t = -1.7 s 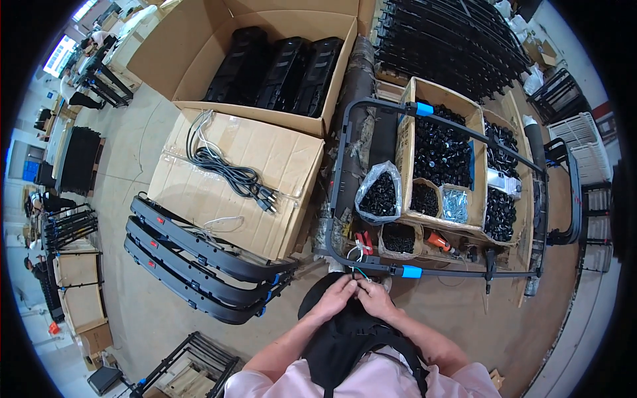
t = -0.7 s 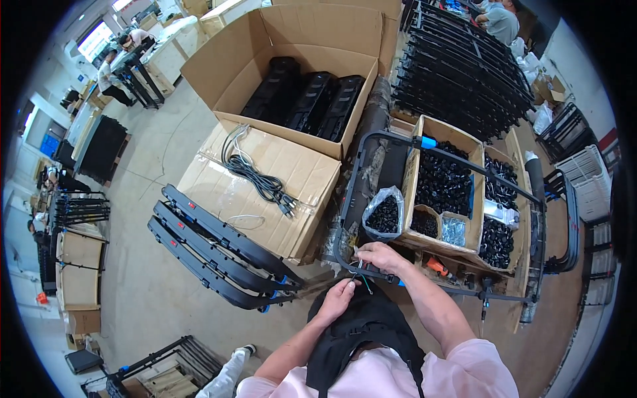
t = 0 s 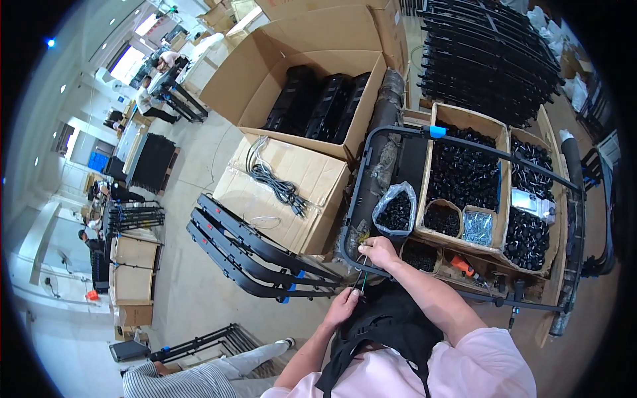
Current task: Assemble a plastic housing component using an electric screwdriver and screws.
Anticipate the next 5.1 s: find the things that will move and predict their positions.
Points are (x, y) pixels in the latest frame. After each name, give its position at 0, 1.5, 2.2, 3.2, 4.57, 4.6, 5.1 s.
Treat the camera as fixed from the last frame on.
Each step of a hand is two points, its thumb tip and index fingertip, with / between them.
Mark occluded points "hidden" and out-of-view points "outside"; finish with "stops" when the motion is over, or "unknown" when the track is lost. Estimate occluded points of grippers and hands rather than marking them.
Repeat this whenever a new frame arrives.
black power cord with white and green wire ends: (361, 273) (377, 215) stops
left hand: (356, 292)/(361, 297) (365, 272)/(369, 276) (368, 273)/(371, 276) (371, 272)/(373, 275) (374, 269)/(376, 272) (373, 269)/(375, 272) (375, 276)/(377, 273)
right hand: (360, 249)/(364, 248) (396, 194)/(391, 193) (366, 215)/(374, 223) (401, 211)/(402, 207) (403, 217)/(403, 214) (395, 223)/(395, 220) (349, 285)/(353, 276)

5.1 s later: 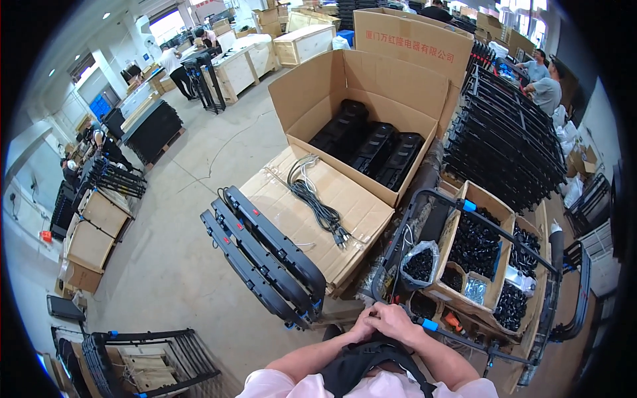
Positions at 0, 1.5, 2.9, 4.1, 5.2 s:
black power cord with white and green wire ends: (401, 261) (403, 276) (407, 279) (406, 285) (395, 286)
red-handled pliers: (393, 300) (393, 300) (393, 300) (393, 300) (377, 338)
left hand: (381, 317)/(383, 315) (382, 311)/(381, 315) (378, 318)/(380, 318) (371, 320)/(370, 323) (374, 319)/(377, 321)
right hand: (369, 321)/(373, 313) (386, 314)/(382, 316) (387, 315)/(387, 310) (382, 334)/(390, 325) (374, 353)/(389, 337)

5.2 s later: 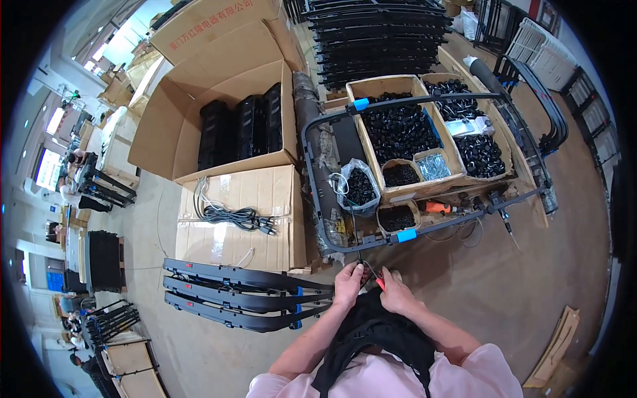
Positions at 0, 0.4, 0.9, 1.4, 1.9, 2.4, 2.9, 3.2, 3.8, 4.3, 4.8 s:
black power cord with white and green wire ends: (353, 224) (350, 223) (339, 223) (353, 213) (357, 206) (359, 207) (356, 206) (354, 208) (355, 178) stops
red-handled pliers: (377, 279) (374, 278) (377, 282) (373, 283) (364, 280) (370, 277) (394, 273) (374, 252) (369, 240) stops
left hand: (361, 266)/(365, 264) (355, 265)/(355, 261) (351, 264)/(354, 258) (357, 231)/(348, 233) (359, 223)/(352, 227) (360, 222)/(353, 228) (357, 222)/(349, 230) (355, 226)/(348, 232) (306, 177)/(303, 174) (287, 133)/(273, 136) (280, 127)/(276, 126)
right hand: (386, 293)/(388, 268) (383, 293)/(381, 265) (380, 295)/(377, 259) (375, 293)/(369, 264) (365, 290)/(366, 261) (367, 291)/(369, 260) (392, 288)/(393, 281) (372, 260)/(375, 251) (392, 272)/(389, 269) (444, 271)/(444, 273) (453, 252)/(455, 248)

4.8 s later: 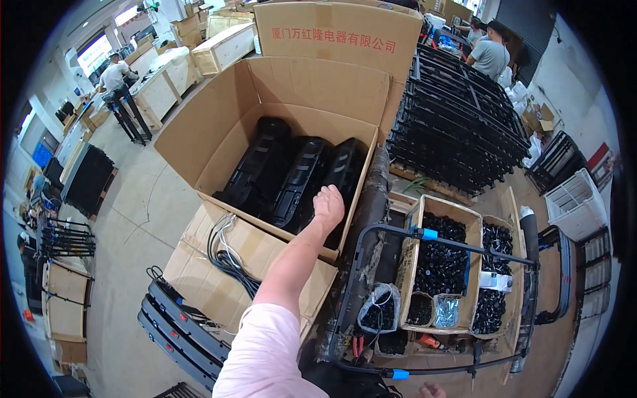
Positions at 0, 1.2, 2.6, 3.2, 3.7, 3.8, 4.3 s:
black vented plastic housing cover: (339, 187) (362, 292) stops
handful of small black screws: hidden hidden hidden hidden (380, 340) (383, 339) (397, 344)
left hand: (330, 199)/(326, 194) (336, 341)/(323, 328) (377, 348)/(391, 340) (381, 343)/(380, 341) (394, 334)/(390, 340) (394, 333)/(392, 339) (404, 334)/(402, 342)
right hand: (422, 388)/(424, 383) (356, 324)/(360, 324) (432, 387)/(429, 383) (415, 374)/(412, 373) (409, 347)/(405, 347) (409, 340)/(405, 339) (418, 333)/(415, 335)

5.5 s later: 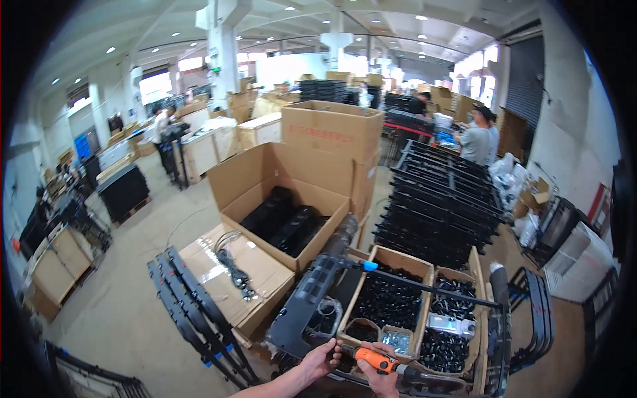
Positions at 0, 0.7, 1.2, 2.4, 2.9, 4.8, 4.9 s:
orange power screwdriver: (376, 360) (339, 317) (309, 272) (307, 262) (306, 262) (335, 330) (340, 346)
handful of small black screws: (331, 354) (323, 340) hidden hidden hidden (313, 359) (312, 369)
left hand: (332, 340)/(342, 343) (321, 324)/(330, 328) (285, 302)/(291, 302) (297, 310)/(295, 305) (296, 312)/(294, 306) (317, 350)/(326, 350) (315, 356)/(323, 357)
right hand: (359, 364)/(374, 346) (342, 328)/(355, 310) (313, 287)/(324, 272) (310, 282)/(320, 268) (309, 283)/(319, 270) (339, 343)/(353, 325) (342, 359)/(356, 342)

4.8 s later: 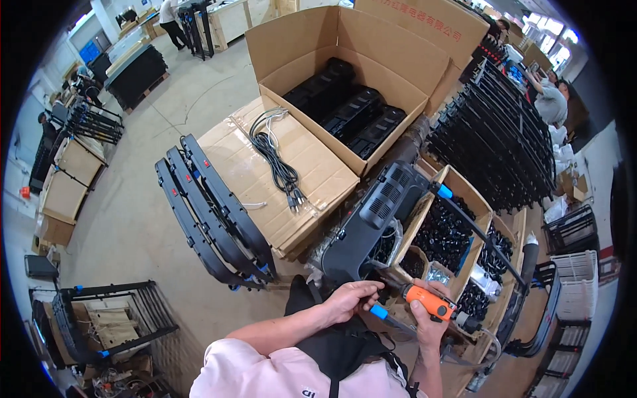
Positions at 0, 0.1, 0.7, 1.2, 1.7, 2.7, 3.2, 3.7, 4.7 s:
orange power screwdriver: (428, 302) (424, 319) (397, 346) (389, 331) (375, 317) (382, 313) (382, 315) (374, 316) (353, 297)
handful of small black screws: (365, 298) (361, 307) (350, 324) (354, 319) (342, 318) (338, 312) (333, 306) (336, 303) hidden
left hand: (372, 287)/(381, 288) (368, 294)/(375, 295) (353, 309)/(360, 312) (357, 304)/(366, 312) (349, 303)/(354, 313) (344, 302)/(350, 302) (341, 290)/(346, 295) (338, 285)/(346, 291) (340, 294)/(347, 300)
right hand: (414, 303)/(432, 282) (410, 320)/(427, 301) (380, 347)/(397, 330) (372, 332)/(386, 314) (359, 318)/(371, 299) (367, 314)/(378, 295) (364, 316)/(379, 294) (356, 317)/(368, 297) (338, 299)/(346, 284)

